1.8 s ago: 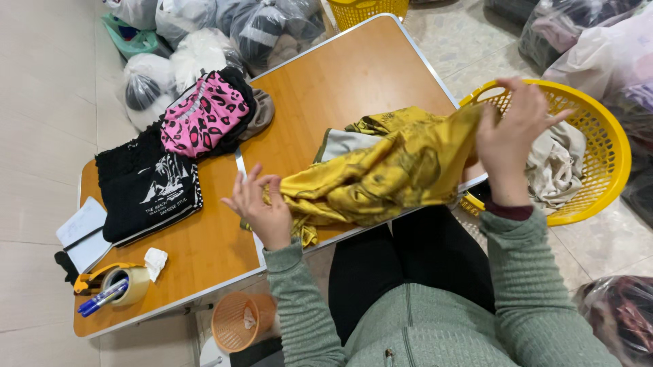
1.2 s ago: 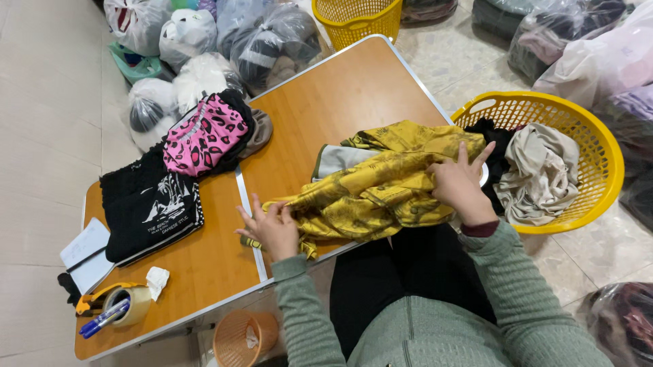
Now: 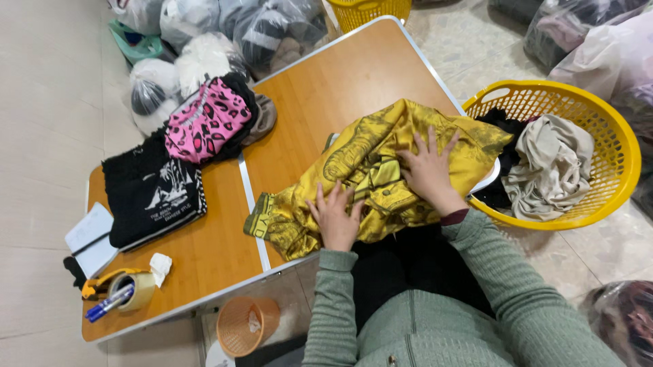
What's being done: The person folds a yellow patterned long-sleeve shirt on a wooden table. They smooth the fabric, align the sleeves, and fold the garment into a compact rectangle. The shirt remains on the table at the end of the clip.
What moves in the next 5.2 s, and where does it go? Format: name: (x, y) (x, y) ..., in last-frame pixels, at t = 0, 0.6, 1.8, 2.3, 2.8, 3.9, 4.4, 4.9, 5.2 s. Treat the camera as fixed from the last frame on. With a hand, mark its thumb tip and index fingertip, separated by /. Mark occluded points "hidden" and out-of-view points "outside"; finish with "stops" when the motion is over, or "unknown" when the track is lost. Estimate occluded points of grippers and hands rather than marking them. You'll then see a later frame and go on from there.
yellow patterned long-sleeve shirt: (372, 173) (369, 184) (362, 178) (369, 178) (364, 184) (372, 168) (357, 155) (345, 136) (359, 151)
left hand: (362, 201)/(354, 194) (261, 206)/(257, 207) (291, 215)/(289, 216) (319, 213)/(314, 213) (368, 202)/(355, 196) (337, 185)/(332, 168) (314, 157)/(314, 148) (255, 186)/(255, 163) (263, 227)/(252, 210)
right hand: (401, 171)/(401, 154) (446, 117)/(446, 125) (423, 148)/(422, 137) (424, 170)/(421, 167) (385, 165)/(393, 147) (402, 181)/(414, 154) (393, 124)/(392, 116) (456, 100)/(447, 98) (493, 138)/(493, 128)

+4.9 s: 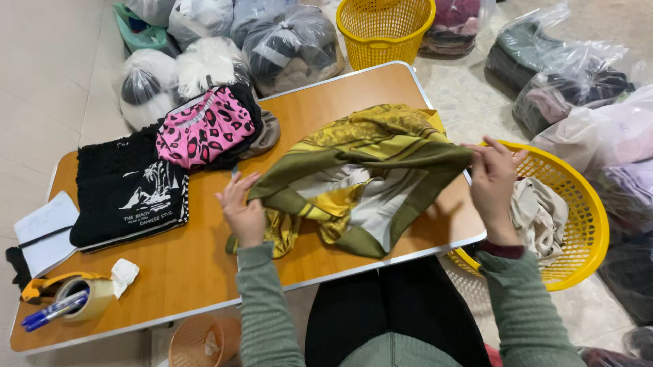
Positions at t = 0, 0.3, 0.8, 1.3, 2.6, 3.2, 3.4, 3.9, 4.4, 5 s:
yellow patterned long-sleeve shirt: (357, 168) (366, 184) (361, 185) (364, 180) (375, 180) (371, 187) (373, 199) (386, 224) (381, 223) (389, 227)
left hand: (253, 202)/(258, 178) (252, 245)/(242, 225) (299, 221)/(298, 221) (343, 203)/(342, 203) (340, 279)/(337, 260) (334, 283)/(342, 277) (340, 297)/(346, 288) (245, 233)/(236, 232) (358, 254)/(366, 240) (343, 225)/(320, 198)
right hand: (472, 153)/(463, 149) (500, 195)/(501, 185) (438, 213)/(439, 210) (367, 240)/(373, 230) (388, 273)/(374, 249) (398, 266)/(387, 260) (401, 276)/(390, 270) (380, 351)/(385, 338) (431, 264)/(413, 234) (591, 250)/(578, 246)

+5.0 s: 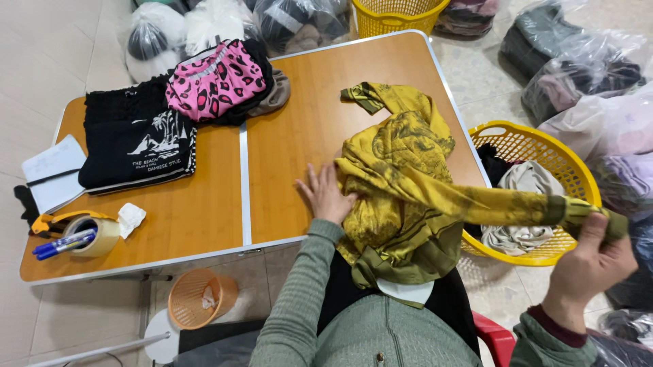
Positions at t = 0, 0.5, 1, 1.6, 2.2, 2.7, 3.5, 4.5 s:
yellow patterned long-sleeve shirt: (400, 194) (358, 198) (364, 201) (344, 190) (344, 175) (364, 184) (352, 192) (291, 189)
left hand: (352, 193)/(332, 165) (287, 203)/(279, 168) (354, 151)/(345, 135) (304, 124)/(309, 113) (453, 162)/(458, 151) (454, 268)/(467, 234) (338, 187)/(332, 178) (241, 180)/(234, 171)
right hand: (593, 219)/(581, 217) (553, 210)/(553, 208) (606, 235)/(604, 228) (544, 216)/(546, 213) (528, 236)/(534, 223) (490, 273)/(497, 266) (602, 254)/(612, 244) (441, 170)/(441, 170)

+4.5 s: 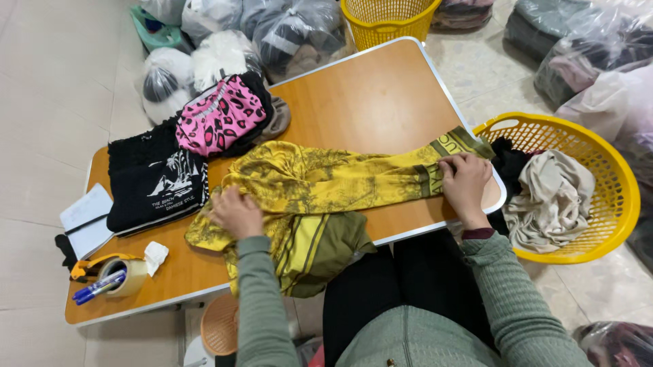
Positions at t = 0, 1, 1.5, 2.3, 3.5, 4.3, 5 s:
yellow patterned long-sleeve shirt: (296, 199) (291, 193) (303, 193) (296, 192) (296, 198) (301, 192) (319, 201)
left hand: (249, 196)/(241, 188) (388, 199)/(389, 195) (397, 207)/(390, 198) (393, 205)/(389, 202) (379, 199)/(380, 195) (350, 197)/(345, 184) (262, 195)/(248, 196)
right hand: (442, 162)/(442, 162) (467, 154)/(467, 151) (475, 168)/(487, 159) (492, 137)/(502, 137) (493, 181)/(496, 173) (487, 145)/(487, 142) (502, 164)/(507, 164)

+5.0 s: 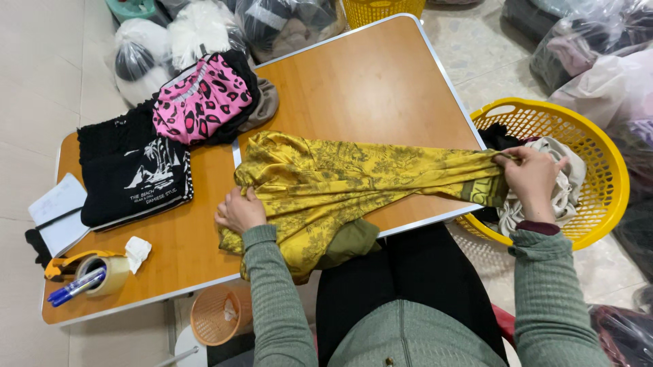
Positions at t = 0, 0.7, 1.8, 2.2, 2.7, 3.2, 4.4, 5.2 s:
yellow patterned long-sleeve shirt: (311, 194) (345, 198) (368, 111) (370, 118) (365, 123) (346, 148) (335, 158) (334, 163)
left hand: (250, 186)/(236, 187) (301, 223)/(262, 211) (341, 218)/(332, 203) (290, 184)/(293, 184) (349, 208)/(328, 185) (240, 200)/(232, 182) (344, 198)/(340, 201) (331, 188)/(329, 185)
right hand: (501, 156)/(506, 156) (367, 183)/(377, 147) (384, 193)/(385, 171) (353, 215)/(350, 208) (407, 162)/(419, 139) (424, 178)/(428, 172) (343, 110)/(352, 99) (335, 118)/(337, 114)

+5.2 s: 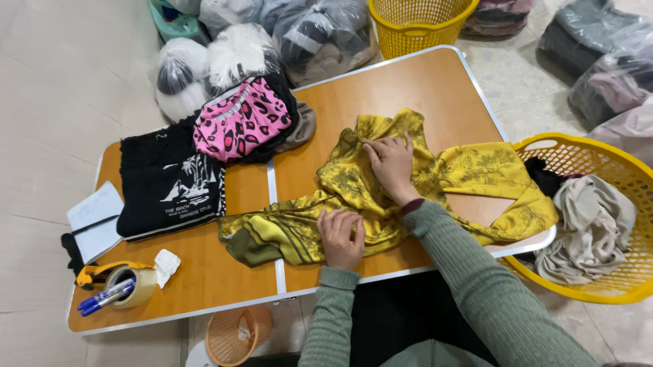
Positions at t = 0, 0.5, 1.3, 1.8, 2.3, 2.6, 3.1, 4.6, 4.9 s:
yellow patterned long-sleeve shirt: (362, 194) (368, 195) (367, 198) (368, 212) (362, 215) (360, 216) (362, 216) (375, 211) (383, 210)
left hand: (358, 220)/(357, 216) (363, 223)/(359, 214) (354, 241)/(353, 238) (324, 240)/(325, 233) (337, 252)/(347, 242) (341, 233)/(342, 227) (296, 218)/(293, 212) (324, 258)/(322, 254) (315, 248)/(314, 245)
right hand: (366, 148)/(367, 143) (378, 228)/(371, 221) (389, 224)/(382, 211) (425, 214)/(430, 210) (372, 187)/(378, 177) (361, 186)/(361, 180) (408, 204)/(403, 188) (335, 223)/(334, 219) (344, 237)/(332, 229)

